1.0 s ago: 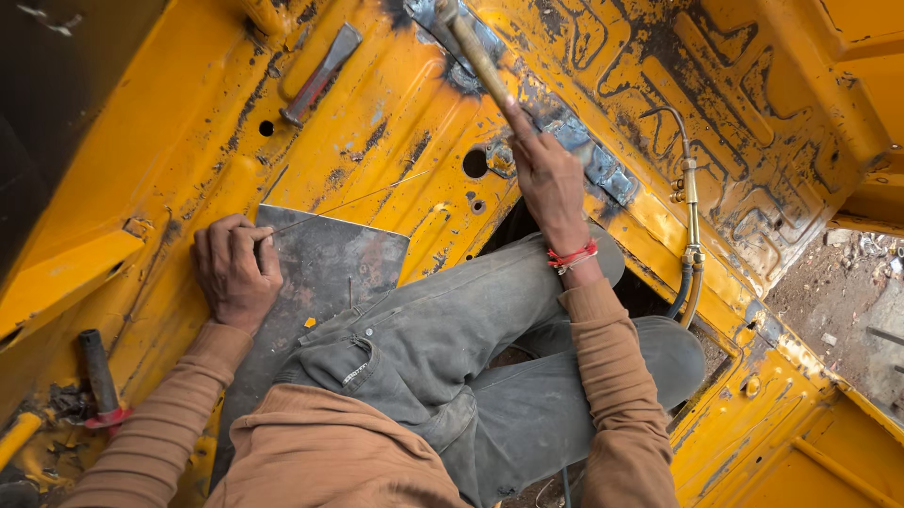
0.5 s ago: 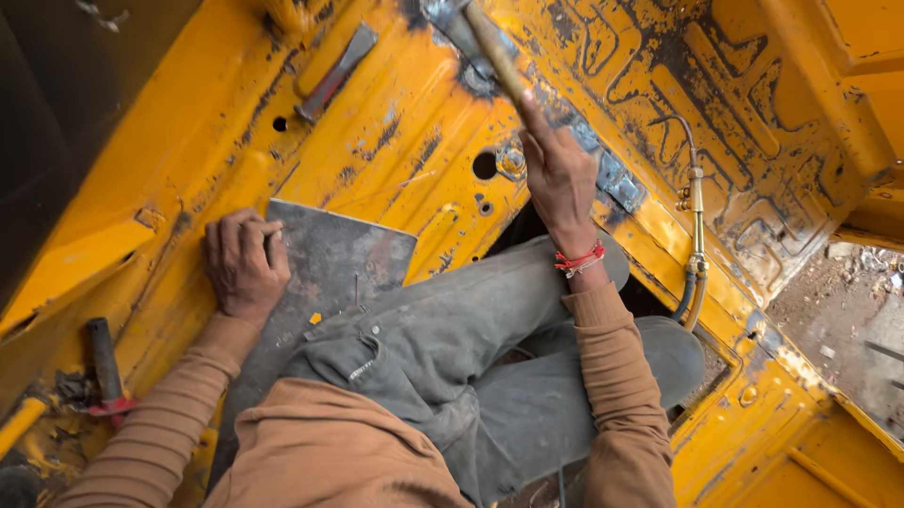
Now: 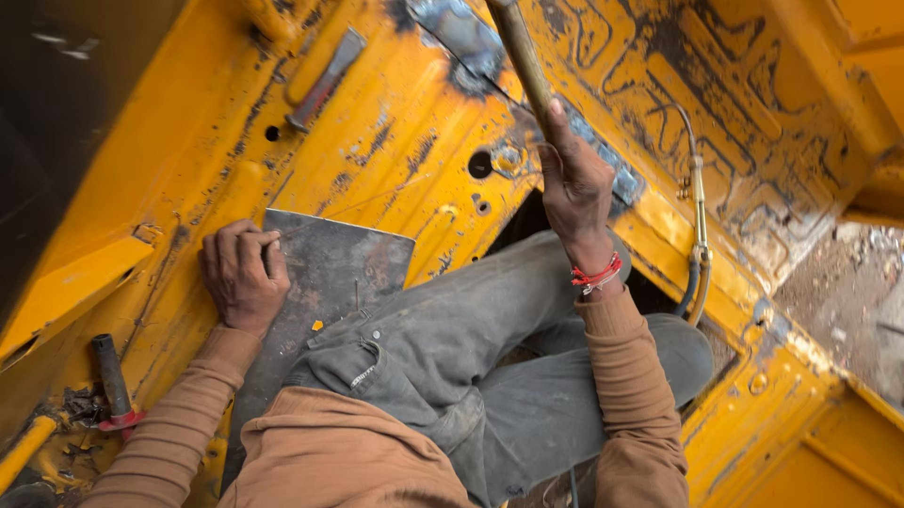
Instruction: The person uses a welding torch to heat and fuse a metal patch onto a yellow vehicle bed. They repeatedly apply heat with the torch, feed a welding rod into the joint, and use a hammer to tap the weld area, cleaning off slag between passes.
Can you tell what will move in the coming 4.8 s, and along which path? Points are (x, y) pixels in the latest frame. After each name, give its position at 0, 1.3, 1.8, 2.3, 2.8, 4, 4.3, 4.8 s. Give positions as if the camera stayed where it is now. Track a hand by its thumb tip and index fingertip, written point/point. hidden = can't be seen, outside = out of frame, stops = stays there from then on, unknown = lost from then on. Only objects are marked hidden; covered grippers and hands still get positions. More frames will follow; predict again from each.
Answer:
wooden-handled hammer: (525, 63) (589, 126) (532, 112) (455, 136) (483, 165) (519, 109) (644, 156) (558, 146)
grey metal sheet: (329, 289) (329, 289) (329, 289) (329, 289) (329, 289) (403, 252) (395, 246) (395, 246)
thin welding rod: (353, 206) (339, 196) (338, 188) (337, 181) (351, 182) (414, 193) stops
left hand: (274, 241)/(269, 237) (267, 228)/(262, 225) (271, 226)/(267, 221) (270, 221)/(266, 220) (350, 237)/(365, 222) (434, 271)/(476, 261) (454, 281)/(484, 257) (452, 278)/(488, 251)
right hand: (536, 146)/(550, 108) (579, 175)/(592, 155) (566, 172)/(564, 138) (493, 175)/(467, 130) (625, 248)/(658, 216) (553, 179)/(573, 169) (613, 195)/(616, 193) (572, 198)/(589, 199)

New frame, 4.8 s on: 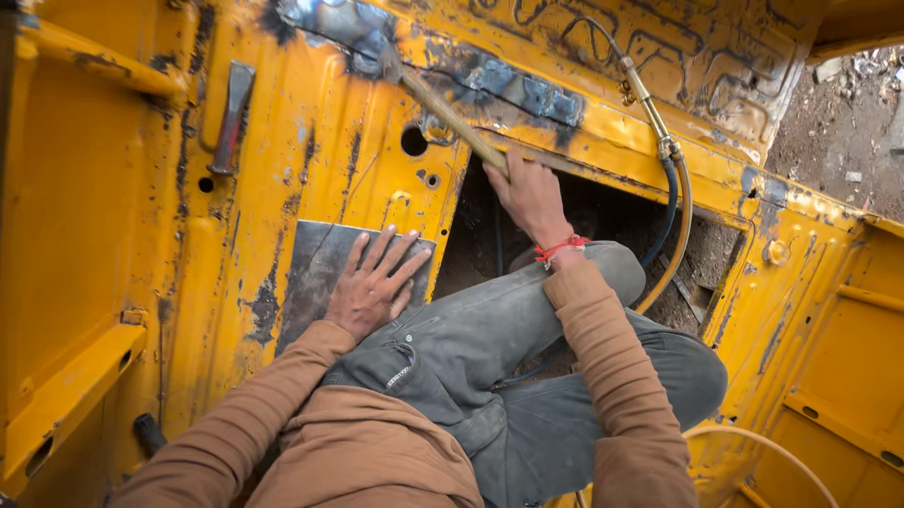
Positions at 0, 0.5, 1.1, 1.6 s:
wooden-handled hammer: (449, 117) (458, 80) (460, 91) (600, 76)
right hand: (483, 162)/(504, 154) (481, 147)/(499, 152) (481, 170)/(486, 158) (543, 152)/(540, 164)

